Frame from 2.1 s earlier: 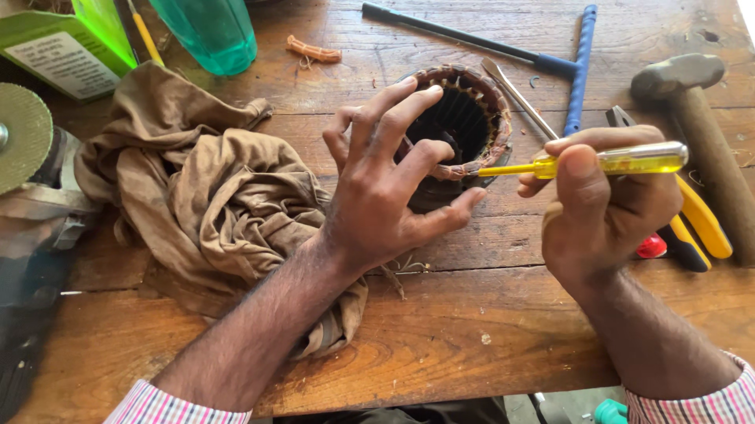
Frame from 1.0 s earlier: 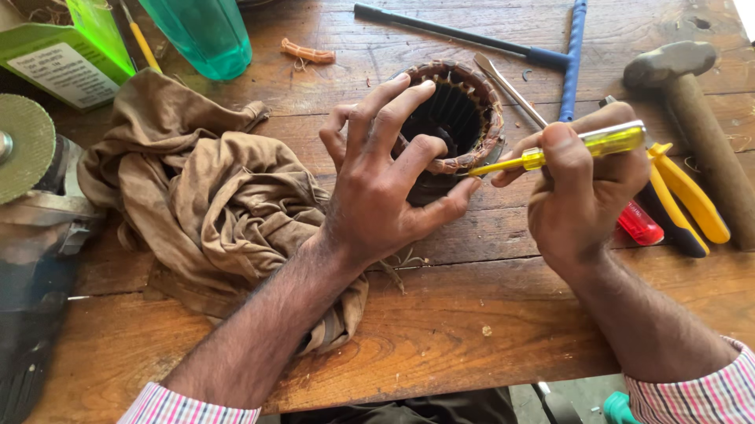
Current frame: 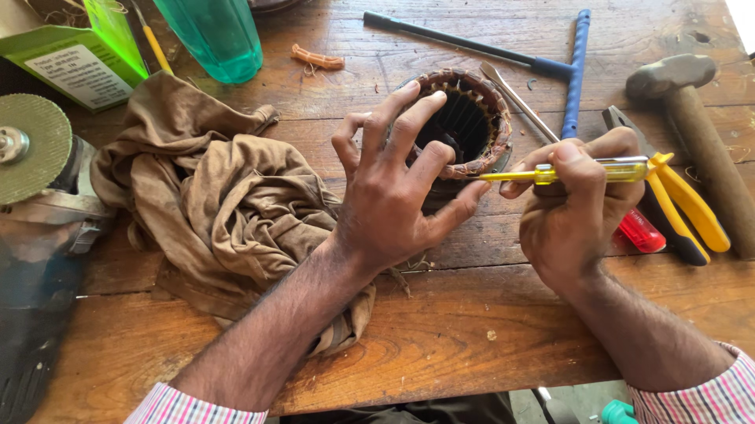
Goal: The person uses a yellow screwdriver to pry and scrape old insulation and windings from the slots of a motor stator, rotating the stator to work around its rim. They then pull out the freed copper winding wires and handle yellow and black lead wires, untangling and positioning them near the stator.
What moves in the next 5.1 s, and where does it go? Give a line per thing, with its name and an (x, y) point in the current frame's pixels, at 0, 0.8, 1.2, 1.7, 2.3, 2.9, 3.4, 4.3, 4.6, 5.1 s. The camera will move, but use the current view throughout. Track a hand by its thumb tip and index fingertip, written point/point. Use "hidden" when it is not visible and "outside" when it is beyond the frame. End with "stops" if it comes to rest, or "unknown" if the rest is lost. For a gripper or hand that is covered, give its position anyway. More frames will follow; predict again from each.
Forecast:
small yellow screwdriver: (557, 173) (544, 169) (551, 173) (548, 172) (583, 149) (578, 160) (585, 158) (559, 203) (562, 125) (568, 188)
left hand: (484, 187)/(444, 161) (483, 186)/(446, 160) (481, 189)/(445, 160) (483, 190)/(448, 162) (455, 178)/(443, 169) (445, 175)/(439, 175) (415, 155)/(420, 123) (467, 189)/(440, 158) (481, 183)/(446, 154) (479, 183)/(452, 155)
right hand: (573, 148)/(579, 164) (559, 145)/(560, 164) (567, 144)/(568, 160) (563, 141)/(564, 161) (615, 119)/(602, 141) (614, 135)/(598, 147) (619, 138)/(609, 144) (560, 187)/(572, 173) (542, 108)/(550, 112) (519, 196)/(523, 187)

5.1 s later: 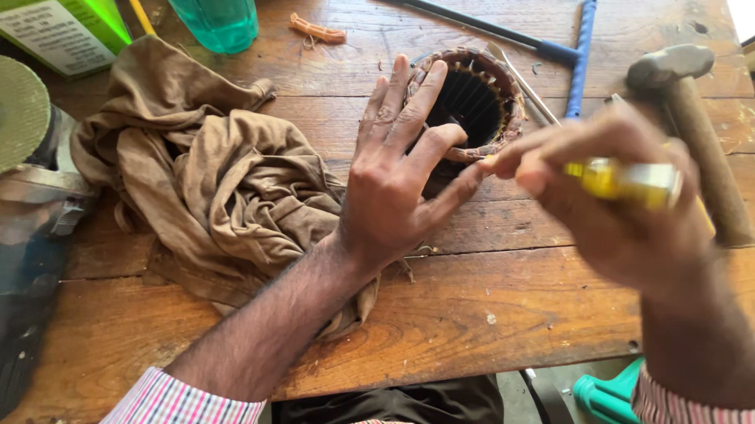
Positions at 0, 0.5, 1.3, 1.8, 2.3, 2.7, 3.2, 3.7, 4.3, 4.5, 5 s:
small yellow screwdriver: (580, 172) (555, 215) (514, 187) (583, 184) (589, 188) (585, 190) (572, 170) (607, 168) (589, 160) (599, 158) (585, 155)
motor stator with copper windings: (465, 115) (461, 115) (470, 113) (465, 116) (445, 118) (451, 118) (454, 119) (455, 118) (446, 114) stops
left hand: (483, 166)/(456, 137) (490, 172)/(464, 132) (495, 163)/(463, 136) (471, 165)/(469, 148) (441, 130)/(434, 134) (450, 163)/(448, 151) (483, 162)/(453, 154) (474, 161)/(451, 154) (413, 93)/(370, 86) (422, 89)/(376, 86) (421, 99)/(397, 108)
right hand: (530, 180)/(535, 170) (521, 211)/(528, 190) (496, 191)/(493, 170) (561, 179)/(591, 168) (573, 174)/(611, 170) (563, 174)/(604, 175) (538, 165)/(580, 148) (576, 164)/(663, 179) (563, 153)/(634, 162) (575, 153)/(646, 162) (569, 158)/(622, 163)

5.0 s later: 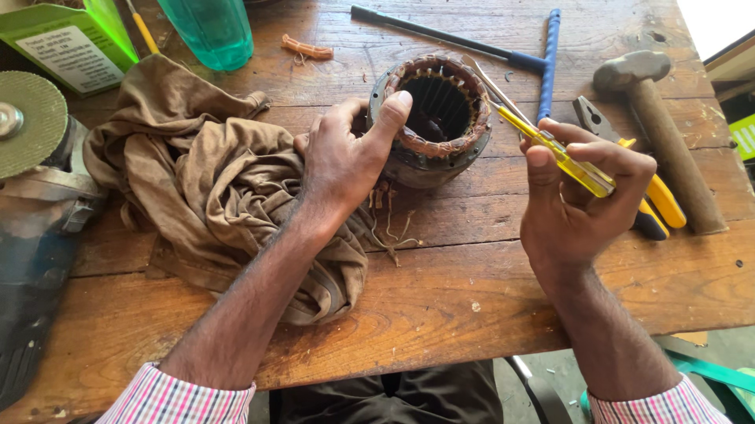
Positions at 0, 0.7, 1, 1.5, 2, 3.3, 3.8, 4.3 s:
small yellow screwdriver: (552, 148) (524, 119) (523, 107) (559, 62) (557, 75) (600, 85) (566, 106) (515, 130)
motor stator with copper windings: (431, 119) (431, 121) (444, 126) (486, 90) (485, 77) (395, 100) (405, 103) (402, 118)
left hand: (401, 106)/(384, 119) (397, 94)/(395, 121) (398, 109)/(407, 122) (440, 159)/(433, 73) (459, 83)/(425, 66) (369, 74)/(330, 103) (383, 130)/(362, 115) (406, 173)/(412, 159)
right hand: (538, 152)/(586, 154) (500, 150)/(513, 129) (464, 173)/(503, 112) (548, 86)/(543, 61) (567, 94)/(545, 68) (570, 98)/(614, 53) (577, 108)/(592, 96) (519, 137)/(524, 125)

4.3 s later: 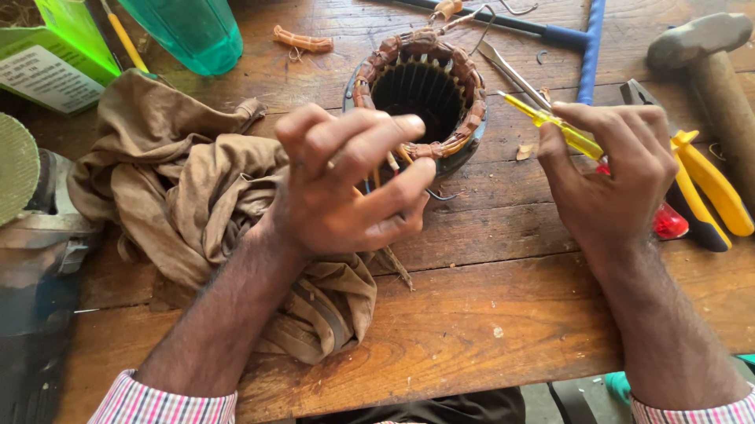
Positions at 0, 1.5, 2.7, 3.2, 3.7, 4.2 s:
small yellow screwdriver: (550, 121) (520, 132) stops
crumpled brown cloth: (212, 206) (212, 206) (249, 378) (205, 329) (176, 258) (176, 258)
left hand: (420, 183)/(427, 169) (83, 308)/(57, 245) (289, 366)/(263, 318) (220, 348)/(186, 322) (462, 401)/(462, 388) (411, 303)/(425, 291)
right hand: (554, 128)/(561, 114) (195, 258)/(137, 182) outside outside (442, 314)/(437, 290) (434, 337)/(440, 317)

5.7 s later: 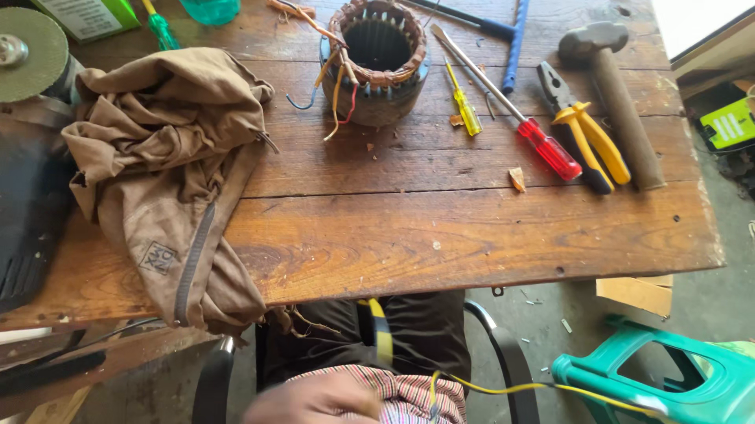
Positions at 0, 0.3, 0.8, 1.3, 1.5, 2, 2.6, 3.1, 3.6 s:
yellow and black lead wire with plug: (439, 377) (468, 354) (482, 380) (459, 370) (526, 344) (508, 315) (475, 352) (431, 334) (507, 308)
left hand: (321, 390)/(362, 391) outside (378, 299)/(401, 316) (397, 350)/(399, 360) (498, 317)/(506, 354) (523, 262)/(527, 296) (471, 380)/(462, 412) (385, 342)/(414, 365) (447, 227)/(476, 208)
right hand: (614, 352)/(635, 345) (510, 392)/(521, 366) (584, 419)/(581, 409) unknown

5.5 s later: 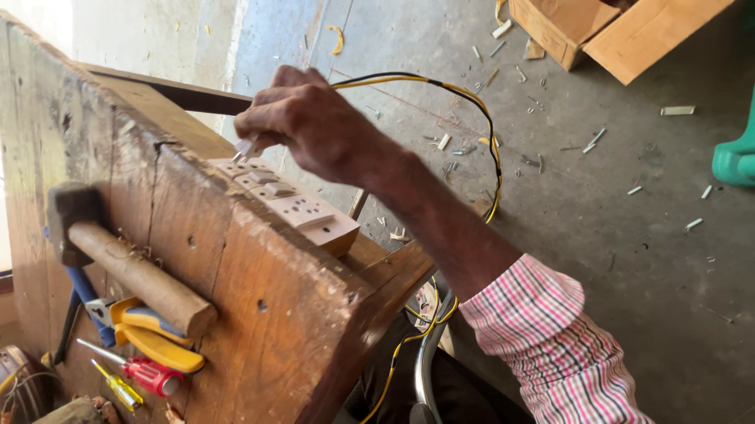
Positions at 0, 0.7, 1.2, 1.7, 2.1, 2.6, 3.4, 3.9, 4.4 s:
yellow and black lead wire with plug: (493, 212) (491, 207) outside outside outside outside outside outside outside
right hand: (250, 138)/(238, 134) (254, 137)/(243, 152) (240, 354)/(215, 310) outside outside outside outside outside outside

